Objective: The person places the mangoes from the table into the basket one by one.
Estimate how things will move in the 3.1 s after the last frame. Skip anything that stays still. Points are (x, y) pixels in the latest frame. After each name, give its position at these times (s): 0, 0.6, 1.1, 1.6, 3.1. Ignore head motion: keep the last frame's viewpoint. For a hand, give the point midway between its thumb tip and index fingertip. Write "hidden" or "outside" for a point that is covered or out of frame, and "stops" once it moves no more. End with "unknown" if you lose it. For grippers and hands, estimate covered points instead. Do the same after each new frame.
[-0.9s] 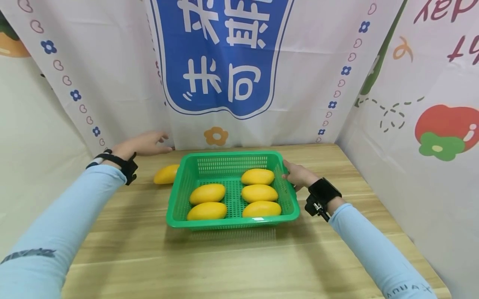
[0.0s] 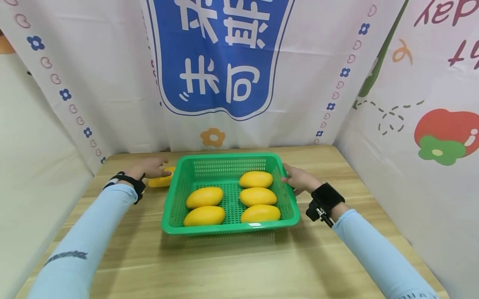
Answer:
yellow mango: (162, 177) (163, 181) (159, 180) (158, 165) (203, 170)
left hand: (164, 168) (164, 177) (158, 179) (157, 165) (201, 168)

